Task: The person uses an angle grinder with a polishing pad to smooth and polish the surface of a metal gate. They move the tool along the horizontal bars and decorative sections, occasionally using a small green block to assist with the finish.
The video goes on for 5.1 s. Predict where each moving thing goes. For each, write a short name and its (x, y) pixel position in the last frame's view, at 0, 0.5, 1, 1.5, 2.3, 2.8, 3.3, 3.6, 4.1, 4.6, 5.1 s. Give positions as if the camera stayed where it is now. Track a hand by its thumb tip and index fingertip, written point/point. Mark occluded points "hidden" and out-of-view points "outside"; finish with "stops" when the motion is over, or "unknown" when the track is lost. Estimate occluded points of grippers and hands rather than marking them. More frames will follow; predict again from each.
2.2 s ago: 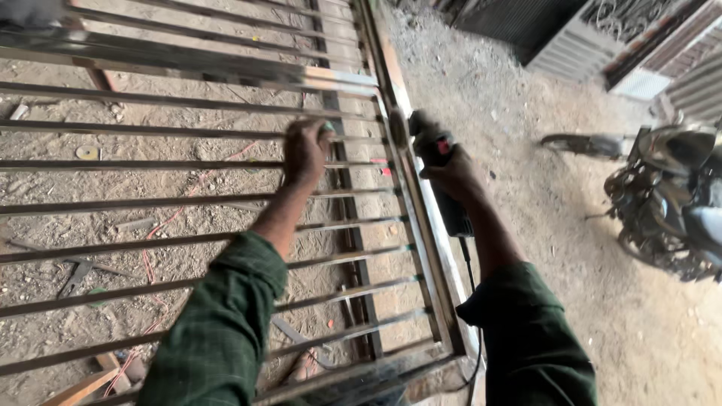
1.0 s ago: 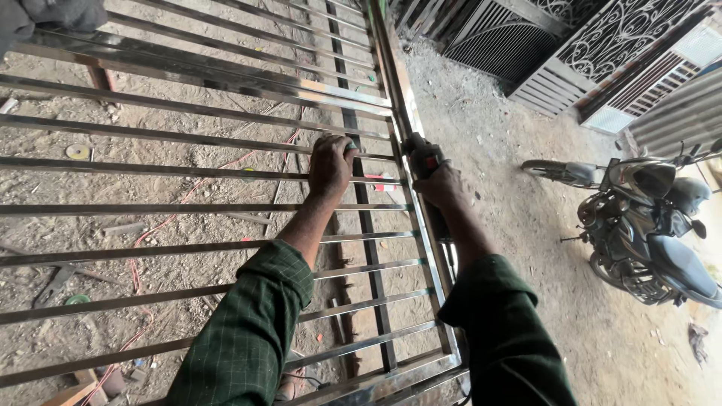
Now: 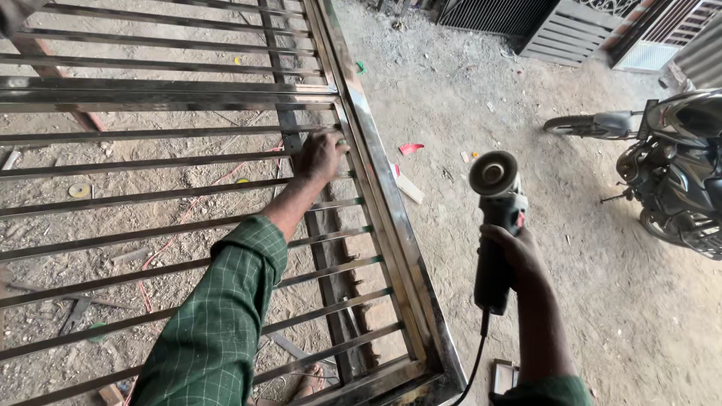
angle grinder with polishing pad: (498, 226) (497, 237) (487, 219) (386, 153) (373, 154) (377, 152) (391, 170) (460, 220) (512, 302) (495, 287) (474, 247)
small green polishing block: (341, 141) (338, 144) hidden hidden (264, 160) (268, 159) (252, 163) (264, 150) (281, 130) (248, 137) outside
left hand: (350, 147)/(344, 140) (343, 144)/(338, 136) (334, 126)/(332, 125) (267, 154)/(262, 147) (272, 160)/(264, 152) (274, 158)/(265, 149) (257, 166)/(253, 158) (285, 147)/(280, 137) (284, 134)/(280, 127) (241, 134)/(237, 131) outside
right hand: (484, 230)/(488, 233) (484, 241)/(490, 235) (475, 221)/(479, 215) (376, 169)/(395, 149) (362, 166)/(383, 143) (363, 170)/(390, 146) (373, 175)/(386, 161) (449, 226)/(451, 221) (496, 303)/(505, 296) (485, 280)/(481, 273) (410, 236)/(402, 224)

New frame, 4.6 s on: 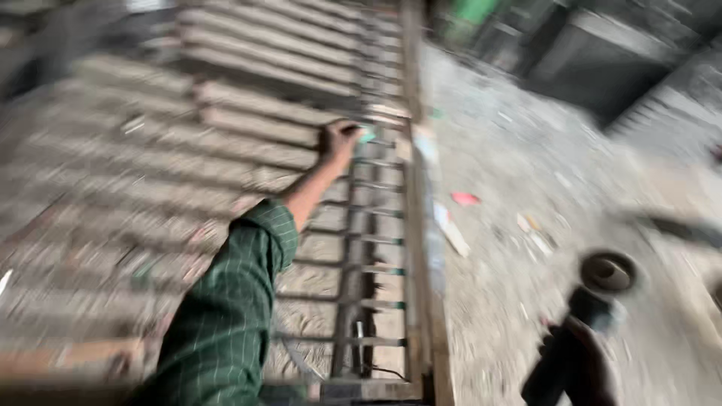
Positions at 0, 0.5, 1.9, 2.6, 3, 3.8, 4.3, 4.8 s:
angle grinder with polishing pad: (578, 329) (573, 269) (394, 220) (584, 372) outside (440, 377) (366, 323) (131, 215)
small green polishing block: (365, 136) (174, 158) (185, 306) (105, 385) (185, 334) outside outside outside
left hand: (361, 133)/(358, 129) (170, 150)/(181, 153) (204, 265)/(219, 264) (131, 360)/(145, 360) (177, 315)/(194, 310) outside outside (129, 333)/(68, 289)
right hand: (569, 317)/(562, 313) (508, 244)/(497, 235) (388, 233)/(376, 219) (601, 392)/(555, 342) (568, 378)/(536, 340) (354, 271)/(340, 265) (375, 308)/(354, 307) (111, 225)/(108, 225)

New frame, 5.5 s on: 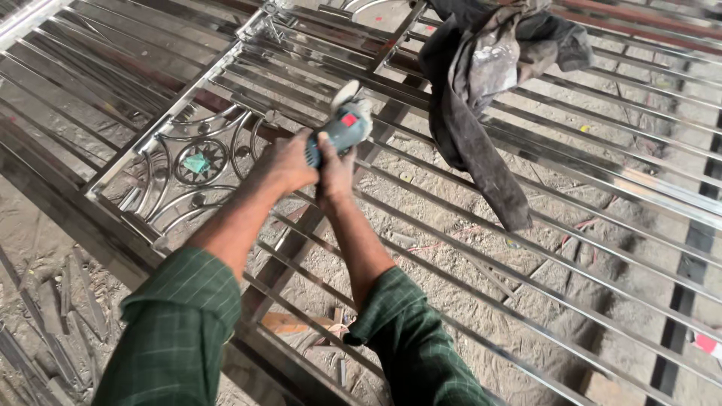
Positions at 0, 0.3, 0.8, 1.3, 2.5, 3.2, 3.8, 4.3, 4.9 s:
angle grinder with polishing pad: (338, 131) (352, 116) (363, 122) (365, 120) (340, 146) (339, 152) (318, 175) (325, 174) (311, 192)
left hand: (311, 173)/(311, 137) (332, 161)/(323, 115) (343, 162)/(337, 119) (343, 166)/(334, 119) (311, 196)/(303, 143) (311, 201)/(302, 151) (291, 230)/(284, 188) (300, 227)/(286, 174) (286, 248)/(272, 193)
right hand: (323, 136)/(347, 131) (342, 125)/(366, 120) (351, 131)/(385, 125) (354, 130)/(386, 122) (321, 158)/(367, 148) (321, 163)/(365, 154) (296, 190)/(349, 177) (304, 189)/(353, 172) (290, 208)/(339, 190)

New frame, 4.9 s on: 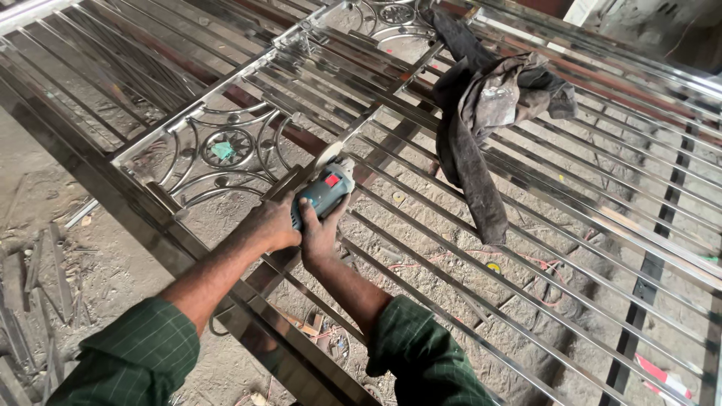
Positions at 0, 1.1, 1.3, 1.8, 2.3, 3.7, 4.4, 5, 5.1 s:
angle grinder with polishing pad: (324, 191) (337, 203) (384, 192) (428, 201) (423, 197) (421, 196) stops
small green polishing block: (222, 150) (222, 150) (222, 150) (231, 155) (315, 117) hidden (359, 127) hidden hidden
left hand: (294, 239)/(286, 188) (316, 249)/(307, 205) (355, 237)/(337, 213) (238, 161)/(230, 156) (319, 129)/(328, 117) (386, 116)/(387, 118) (354, 131)/(361, 128) (360, 130)/(360, 131) (361, 128)/(361, 131)
right hand: (305, 201)/(349, 193) (320, 212)/(333, 206) (370, 198)/(365, 202) (420, 202)/(415, 197) (419, 201)/(412, 200) (418, 193)/(406, 195) stops

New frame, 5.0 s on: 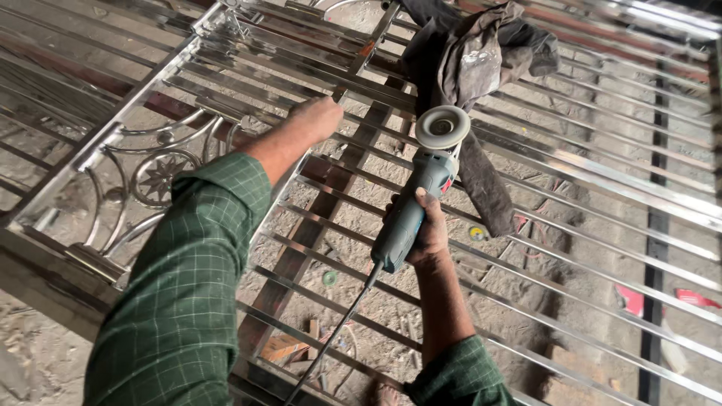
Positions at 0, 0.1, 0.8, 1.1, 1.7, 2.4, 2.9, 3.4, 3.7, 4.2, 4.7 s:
small green polishing block: hidden hidden hidden hidden (320, 149) (291, 156) (305, 156) (298, 163) (294, 167) (294, 166) (300, 153)
left hand: (329, 124)/(328, 125) (328, 121)/(329, 124) (319, 151)/(311, 155) (315, 150)/(315, 154) (319, 150)/(321, 150) (294, 160)/(297, 153) (293, 171)/(293, 170) (294, 165)/(295, 166) (293, 169)/(296, 163) (289, 165)/(299, 160) (281, 168)/(284, 170)

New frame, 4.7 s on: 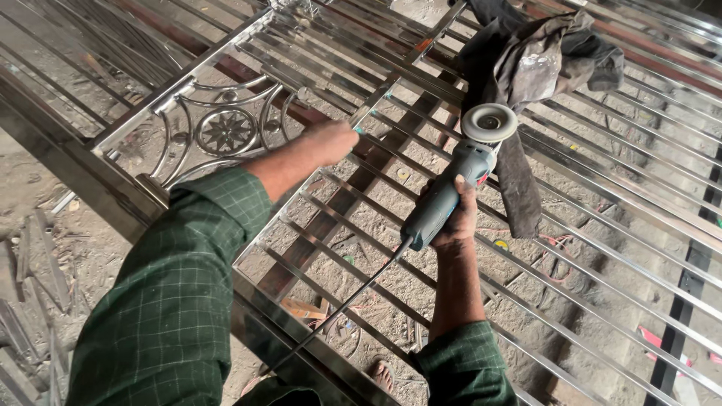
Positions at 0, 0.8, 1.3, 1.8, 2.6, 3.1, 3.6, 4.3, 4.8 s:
angle grinder with polishing pad: (460, 177) (453, 178) (425, 182) (333, 218) (345, 211) (346, 211) (347, 215) (345, 215) (324, 237)
small green polishing block: (358, 131) (228, 128) (249, 135) stops
left hand: (333, 145)/(335, 148) (237, 134)/(226, 124) (400, 275)/(371, 212) (300, 288)/(289, 227) (319, 266)/(306, 219) (324, 269)/(305, 215) (330, 264)/(304, 214) (323, 274)/(304, 219) (311, 299)/(281, 246)
right hand: (458, 180)/(440, 176) (449, 183)/(437, 178) (421, 184)/(415, 181) (321, 219)/(309, 222) (338, 212)/(322, 210) (341, 215)/(322, 213) (339, 216)/(318, 216) (338, 221)/(319, 220) (318, 244)/(297, 241)

